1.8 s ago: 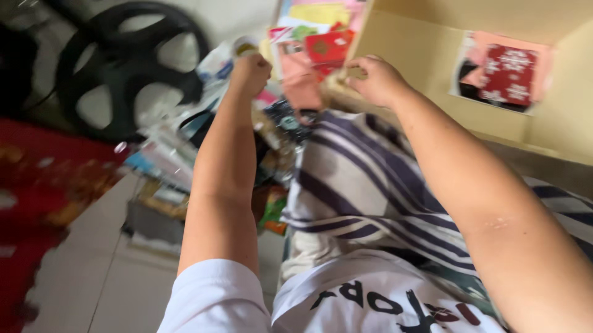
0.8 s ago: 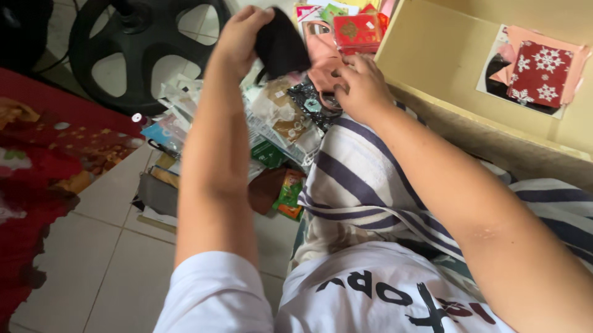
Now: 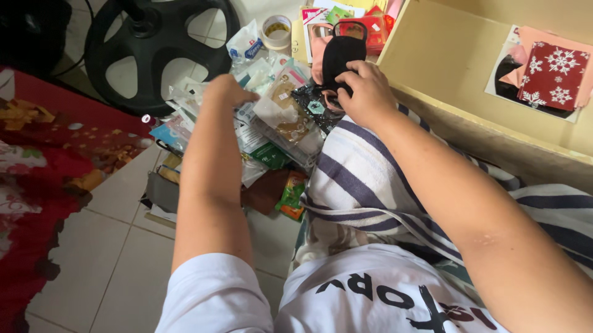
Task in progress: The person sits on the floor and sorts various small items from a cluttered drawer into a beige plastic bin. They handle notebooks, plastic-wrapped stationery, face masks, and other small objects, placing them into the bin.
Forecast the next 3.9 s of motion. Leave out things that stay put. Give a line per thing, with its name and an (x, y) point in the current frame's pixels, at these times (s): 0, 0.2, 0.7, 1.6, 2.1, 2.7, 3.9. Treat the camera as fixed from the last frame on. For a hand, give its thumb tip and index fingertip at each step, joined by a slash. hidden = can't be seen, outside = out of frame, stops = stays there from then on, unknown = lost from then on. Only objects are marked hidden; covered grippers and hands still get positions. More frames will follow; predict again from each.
silver mask pack with dark teal header: hidden hidden (225, 74) (345, 60) (339, 61) (446, 37) (426, 22)
white mask pack with dark green end: (259, 143) (259, 143) (259, 143) (264, 137) (267, 111) (419, 103) (435, 56)
left hand: (253, 99)/(234, 96) (255, 98)/(238, 90) (221, 20)/(208, 14) (233, 115)/(225, 98) (242, 56)/(237, 57) outside (435, 46)/(420, 27)
right hand: (340, 92)/(339, 81) (342, 92)/(342, 82) (310, 80)/(317, 60) (352, 52)/(353, 45) (349, 64)/(343, 63) (492, 18)/(484, 8) (441, 30)/(440, 42)

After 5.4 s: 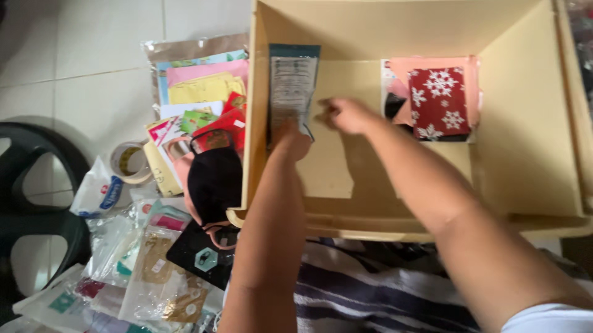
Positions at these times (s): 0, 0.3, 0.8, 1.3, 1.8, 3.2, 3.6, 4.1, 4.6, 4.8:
white mask pack with dark green end: (306, 132) (310, 135) hidden hidden hidden (268, 210) (268, 210) hidden hidden hidden
clear pack of green masks with teal logo: hidden hidden hidden hidden hidden (163, 265) (40, 316) (303, 189) (340, 129) (349, 117)
clear pack of red masks with white label: hidden hidden hidden hidden hidden hidden outside (237, 206) (344, 227) (351, 202)
left hand: (308, 132)/(292, 118) (309, 136)/(296, 117) (304, 137)/(294, 118) (314, 125)/(303, 109) (166, 230)/(155, 219) (127, 239)/(96, 239) outside (211, 165)/(225, 148) (298, 90)/(329, 84) (309, 85)/(326, 89)
right hand: (325, 119)/(326, 105) (413, 138)/(408, 104) (420, 127)/(417, 91) (370, 159)/(359, 119) (222, 244)/(201, 218) (177, 312)/(162, 292) (150, 309)/(148, 275) (298, 210)/(291, 173) (354, 154)/(360, 120) (355, 133)/(370, 105)

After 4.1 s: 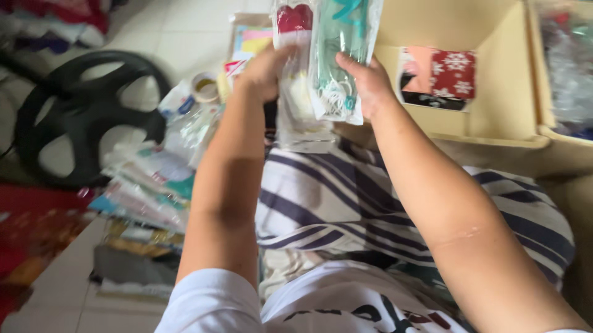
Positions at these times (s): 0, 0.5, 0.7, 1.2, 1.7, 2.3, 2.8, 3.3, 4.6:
clear pack of green masks with teal logo: (343, 54) (366, 55) (373, 63) (371, 76) (358, 75) (394, 84) (386, 76) (390, 68) (390, 68)
clear pack of red masks with white label: (296, 74) (360, 125) (367, 122) hidden hidden (359, 73) stops
white and teal KF94 mask pack: (153, 171) (153, 171) (153, 171) (153, 171) (153, 171) (153, 171) (153, 171) (153, 171) (173, 168)
left hand: (290, 36)/(298, 35) (344, 21)/(364, 26) (350, 31)/(360, 43) (336, 86)/(334, 72) (341, 88)/(334, 70) (346, 92)/(334, 69) (348, 108)/(357, 80) (345, 104)/(353, 82) (168, 163)/(116, 180)
right hand: (340, 56)/(337, 47) (375, 52)/(382, 46) (377, 57)/(390, 51) (367, 62)/(379, 60) (364, 62)/(371, 56) (405, 64)/(410, 60) (365, 91)/(377, 67) (379, 76)/(391, 52) (232, 157)/(224, 145)

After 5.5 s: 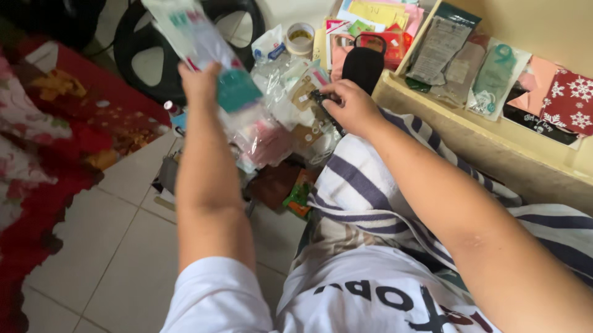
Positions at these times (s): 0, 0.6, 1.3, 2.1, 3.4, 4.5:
white and teal KF94 mask pack: (208, 57) (471, 34) (475, 66) hidden (477, 59) (477, 59)
clear pack of dark red masks with gold logo: (243, 120) (429, 109) (431, 68) (468, 75) (486, 103) (482, 98)
clear pack of green masks with white ear loops: hidden hidden hidden hidden (439, 57) (436, 45)
left hand: (221, 65)/(192, 57) (470, 12)/(466, 8) (457, 47)/(445, 40) (494, 43)/(477, 45) (453, 40)/(456, 15) (444, 78)/(448, 46)
right hand: (326, 103)/(324, 92) (495, 25)/(494, 28) (485, 70)/(498, 66) (505, 51)/(500, 52) (507, 82)/(531, 75) (488, 79)/(497, 74)

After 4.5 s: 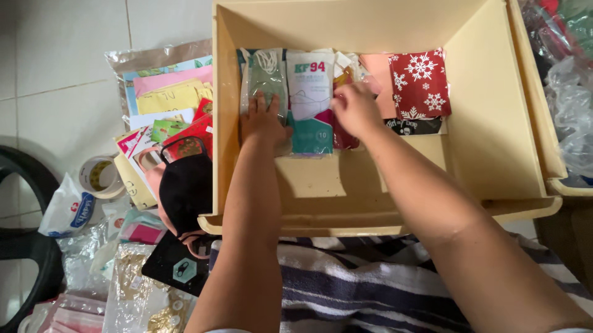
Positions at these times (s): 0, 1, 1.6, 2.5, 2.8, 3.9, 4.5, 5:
clear pack of dark red masks with gold logo: (346, 104) (347, 117) stops
clear pack of green masks with white ear loops: (265, 93) (266, 110) stops
pack of pink masks: (69, 316) (69, 316) (125, 317) (146, 271) (22, 313) (128, 266) (128, 267) (142, 248)
brown item in clear wrapper with white label: hidden hidden hidden outside outside outside (68, 305) (67, 257)
left hand: (291, 131)/(275, 94) (263, 135)/(242, 102) (78, 317)/(41, 320) (143, 287)/(128, 278) outside outside outside outside
right hand: (334, 108)/(340, 97) (291, 136)/(275, 114) (142, 311)/(113, 301) (153, 321)/(133, 310) (148, 323)/(130, 306) (138, 307)/(135, 265) (142, 309)/(143, 260) (152, 283)/(144, 253)

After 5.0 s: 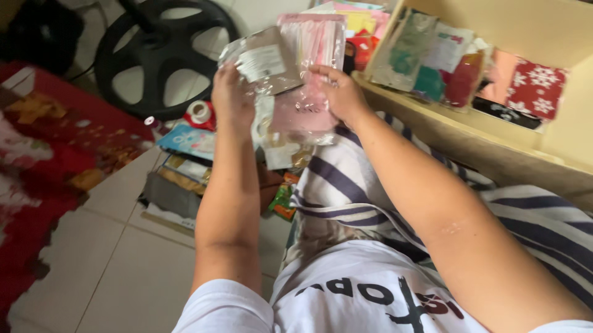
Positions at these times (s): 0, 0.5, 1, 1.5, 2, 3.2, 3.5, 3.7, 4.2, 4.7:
pack of pink masks: (310, 74) (498, 74) outside outside outside (461, 55) (444, 50) stops
KF94 mask pack with yellow logo: (304, 139) (446, 140) outside outside outside (407, 46) (407, 31) (402, 39) (401, 41) (405, 39)
brown item in clear wrapper with white label: (263, 62) (473, 76) outside outside outside hidden hidden hidden hidden hidden
left hand: (230, 66)/(232, 63) (448, 42)/(452, 44) outside outside outside (400, 40)/(395, 21) (409, 52)/(416, 29) (408, 69)/(408, 51) (397, 72)/(401, 60) (377, 52)/(375, 29)
right hand: (321, 82)/(315, 73) (501, 84)/(501, 81) outside outside outside (469, 65)/(480, 59) (439, 73)/(471, 53) (440, 80)/(452, 71) (434, 77)/(443, 61) (403, 66)/(407, 48)

